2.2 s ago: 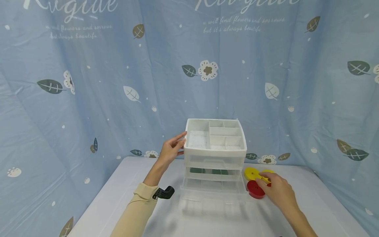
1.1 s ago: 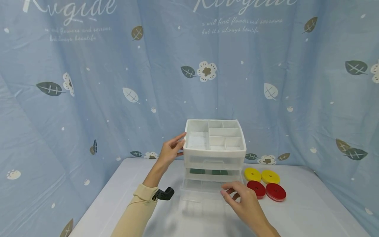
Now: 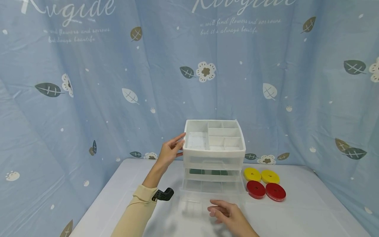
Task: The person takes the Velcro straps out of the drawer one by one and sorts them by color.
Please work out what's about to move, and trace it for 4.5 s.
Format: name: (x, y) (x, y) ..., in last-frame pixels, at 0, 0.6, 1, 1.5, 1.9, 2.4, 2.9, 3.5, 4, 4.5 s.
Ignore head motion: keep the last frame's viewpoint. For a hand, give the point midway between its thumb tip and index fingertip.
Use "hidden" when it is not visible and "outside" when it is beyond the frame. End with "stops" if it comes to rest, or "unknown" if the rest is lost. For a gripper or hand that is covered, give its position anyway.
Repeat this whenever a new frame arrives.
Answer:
clear plastic drawer: (212, 196) (212, 196) (212, 196) (212, 196) (212, 194) (213, 184) (213, 176) stops
right hand: (209, 207) (212, 202) (212, 200) (212, 200) (212, 198) (210, 189) (209, 181) (209, 177) (209, 180) (209, 184)

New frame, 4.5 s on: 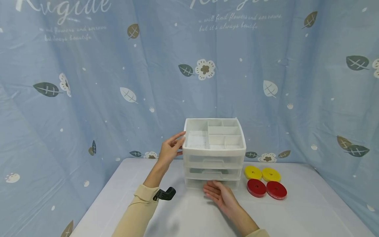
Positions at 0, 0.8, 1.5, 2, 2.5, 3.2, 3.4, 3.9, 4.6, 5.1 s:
clear plastic drawer: (212, 184) (212, 184) (212, 186) (212, 192) (212, 196) stops
right hand: (210, 183) (211, 185) (212, 190) (212, 201) (211, 208) (211, 211) (211, 211) (208, 213) (204, 202) (212, 191)

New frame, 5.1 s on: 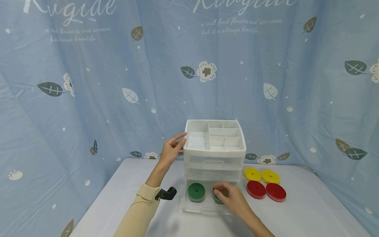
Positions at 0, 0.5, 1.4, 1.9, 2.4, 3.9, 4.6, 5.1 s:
green Velcro strap roll: (221, 194) (221, 193) (221, 193) (219, 193) (219, 193) (227, 192) (250, 191) (259, 199)
right hand: (213, 192) (214, 196) (214, 196) (213, 197) (213, 198) (220, 195) (243, 194) (253, 202)

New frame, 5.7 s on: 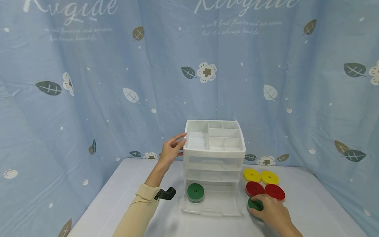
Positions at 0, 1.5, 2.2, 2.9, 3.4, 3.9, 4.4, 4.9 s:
right hand: (250, 210) (251, 212) (235, 196) (203, 194) (193, 193) (189, 194) stops

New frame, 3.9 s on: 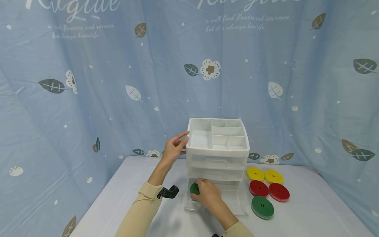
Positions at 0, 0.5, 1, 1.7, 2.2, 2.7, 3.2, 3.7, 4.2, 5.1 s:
green Velcro strap roll: (198, 191) (198, 191) (199, 191) (201, 192) (208, 193) (228, 193) (263, 195) (284, 208) stops
right hand: (192, 192) (194, 194) (194, 194) (195, 196) (201, 195) (221, 196) (255, 198) (279, 213) stops

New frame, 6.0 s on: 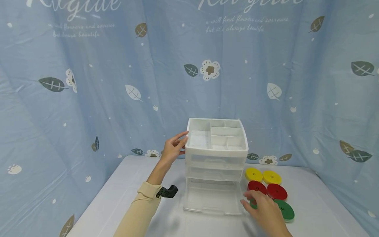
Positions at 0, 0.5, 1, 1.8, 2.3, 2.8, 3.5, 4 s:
clear plastic drawer: (213, 197) (213, 197) (213, 197) (213, 197) (213, 196) (213, 191) (213, 185) (213, 184)
right hand: (243, 204) (220, 214) (213, 217) (214, 214) (214, 209) (213, 200) (212, 189) (211, 186)

